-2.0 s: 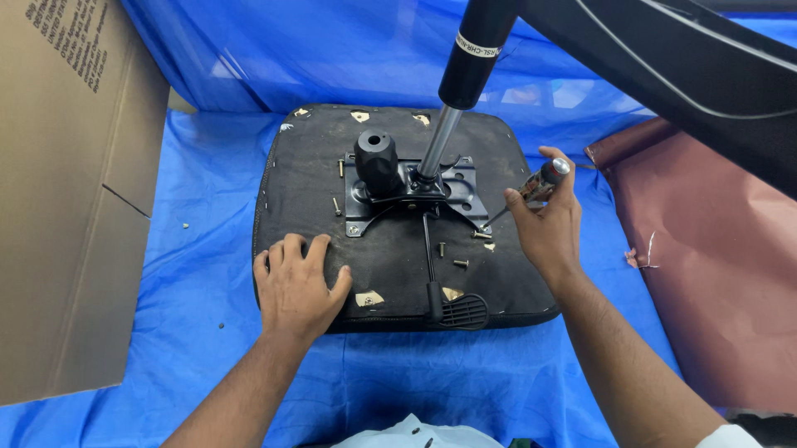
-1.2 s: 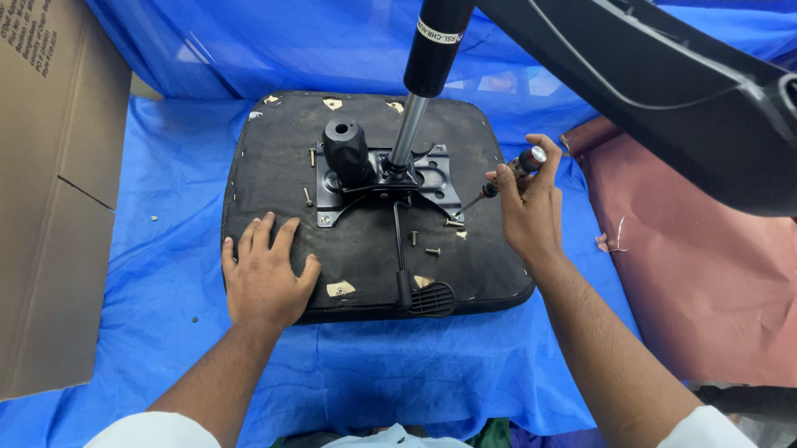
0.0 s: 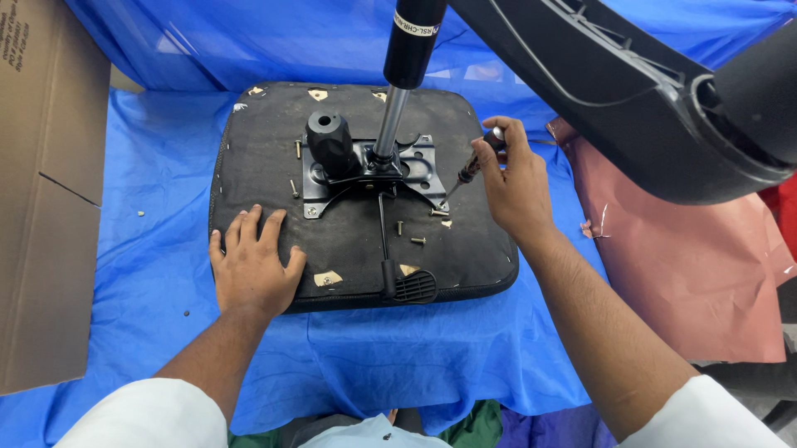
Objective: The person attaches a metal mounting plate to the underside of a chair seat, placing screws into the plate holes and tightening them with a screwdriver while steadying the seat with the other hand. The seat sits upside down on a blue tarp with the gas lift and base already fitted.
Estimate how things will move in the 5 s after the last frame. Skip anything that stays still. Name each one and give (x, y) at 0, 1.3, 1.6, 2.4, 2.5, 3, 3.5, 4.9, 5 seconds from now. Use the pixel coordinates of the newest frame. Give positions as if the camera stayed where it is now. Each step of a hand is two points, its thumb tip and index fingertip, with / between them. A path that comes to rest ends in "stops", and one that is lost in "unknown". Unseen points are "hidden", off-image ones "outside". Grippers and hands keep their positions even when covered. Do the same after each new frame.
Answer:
screwdriver with dark handle and silver cap: (474, 165) (462, 162) (457, 170) (463, 167) (463, 164) (461, 165) (466, 164) (473, 170) (475, 170)
silver mounting screw: (443, 204) (437, 204) (434, 207) (434, 203) (434, 201) (428, 200) (431, 199) (437, 202) (438, 201)
left hand: (297, 251)/(278, 212) (301, 222)/(278, 192) (393, 106)/(347, 40) (412, 93)/(371, 21) (369, 130)/(335, 66) (317, 253)/(305, 206) (322, 251)/(307, 206) stops
right hand: (477, 145)/(487, 126) (467, 139)/(470, 135) (450, 143)/(473, 145) (466, 140)/(478, 125) (474, 146)/(475, 129) (461, 138)/(487, 139) (471, 140)/(476, 133) (477, 141)/(497, 141) (480, 139)/(497, 134)

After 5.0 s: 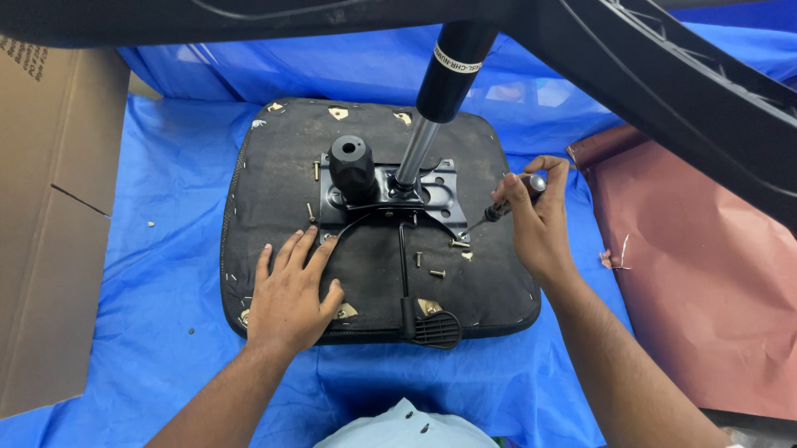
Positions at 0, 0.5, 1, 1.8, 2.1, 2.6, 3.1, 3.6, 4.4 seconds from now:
right hand: (509, 175)/(527, 170) (506, 172)/(516, 168) (513, 174)/(516, 176) (516, 175)/(523, 151) (505, 172)/(526, 181) (499, 178)/(508, 177) (518, 184)/(514, 163) (507, 185)/(513, 160) (509, 180)/(492, 171)

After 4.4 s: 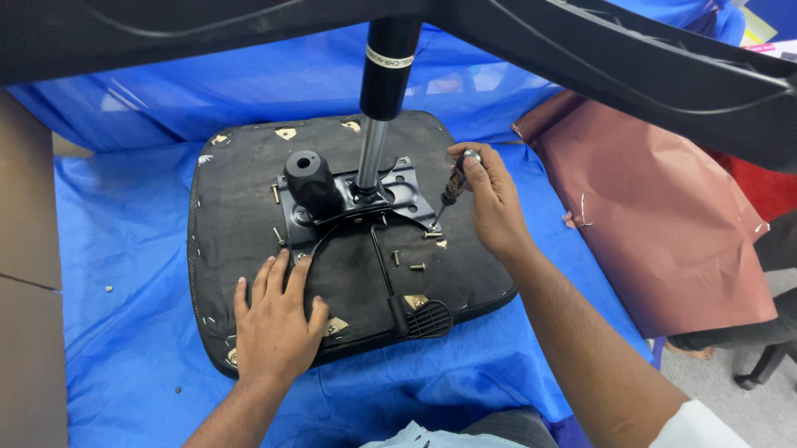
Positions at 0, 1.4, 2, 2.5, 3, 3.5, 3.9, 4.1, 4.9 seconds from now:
screwdriver with dark handle and silver cap: (453, 188) (448, 183) (452, 185) (444, 189) (404, 270) (420, 227) (474, 155) (466, 154) (458, 182)
right hand: (470, 162)/(452, 157) (452, 156)/(447, 145) (454, 157)/(448, 146) (469, 153)/(445, 156) (407, 240)/(403, 217) (441, 201)/(433, 225) (482, 134)/(463, 142) (464, 151)/(464, 142) (450, 177)/(455, 169)

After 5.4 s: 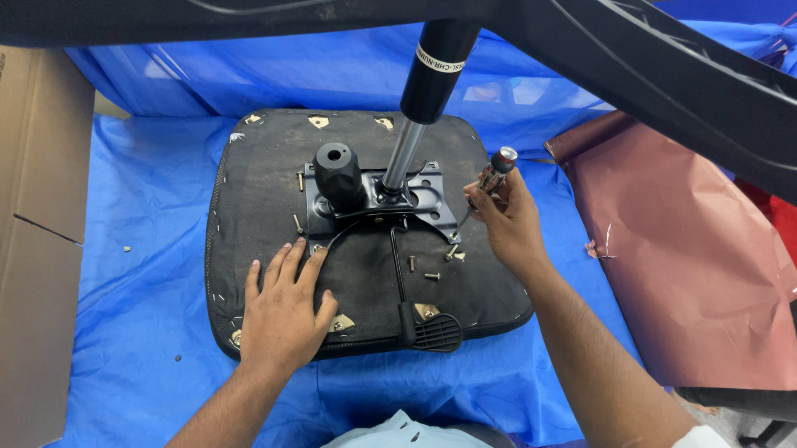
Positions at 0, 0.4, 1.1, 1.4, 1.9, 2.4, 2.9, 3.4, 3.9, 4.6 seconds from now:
right hand: (473, 189)/(484, 175) (491, 176)/(517, 137) (499, 157)/(501, 138) (488, 154)/(489, 148) (484, 160)/(499, 163) (478, 156)/(483, 151) (480, 157)/(489, 153) (476, 161)/(487, 155) (477, 162)/(483, 152) (476, 161)/(491, 148)

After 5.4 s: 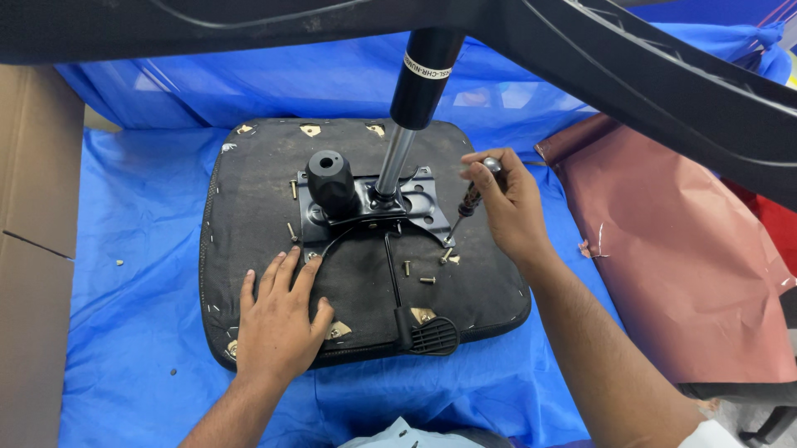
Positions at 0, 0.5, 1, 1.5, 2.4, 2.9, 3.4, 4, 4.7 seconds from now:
right hand: (477, 168)/(475, 165) (471, 165)/(479, 159) (471, 163)/(471, 160) (471, 162)/(473, 154) (477, 163)/(477, 165) (483, 161)/(475, 155) (484, 163)/(477, 150) (477, 166)/(485, 158) (490, 164)/(495, 160)

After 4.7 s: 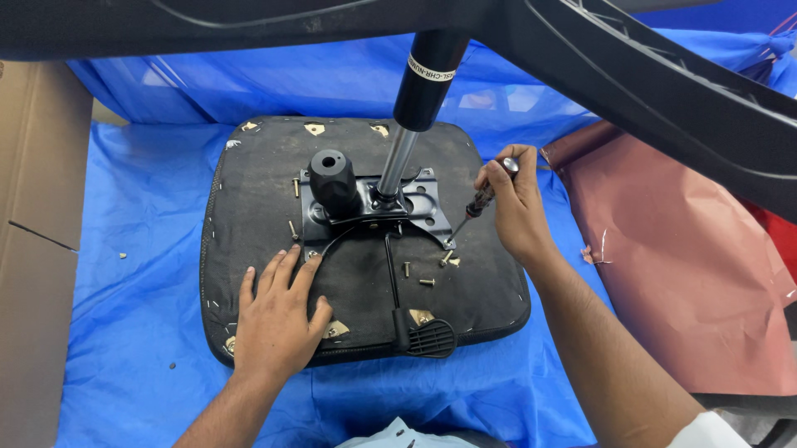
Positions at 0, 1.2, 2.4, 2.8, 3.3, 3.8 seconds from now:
right hand: (492, 165)/(497, 161) (492, 163)/(491, 154) (465, 168)/(473, 160) (490, 163)/(469, 156) (468, 160)/(464, 155) (470, 156)/(473, 155)

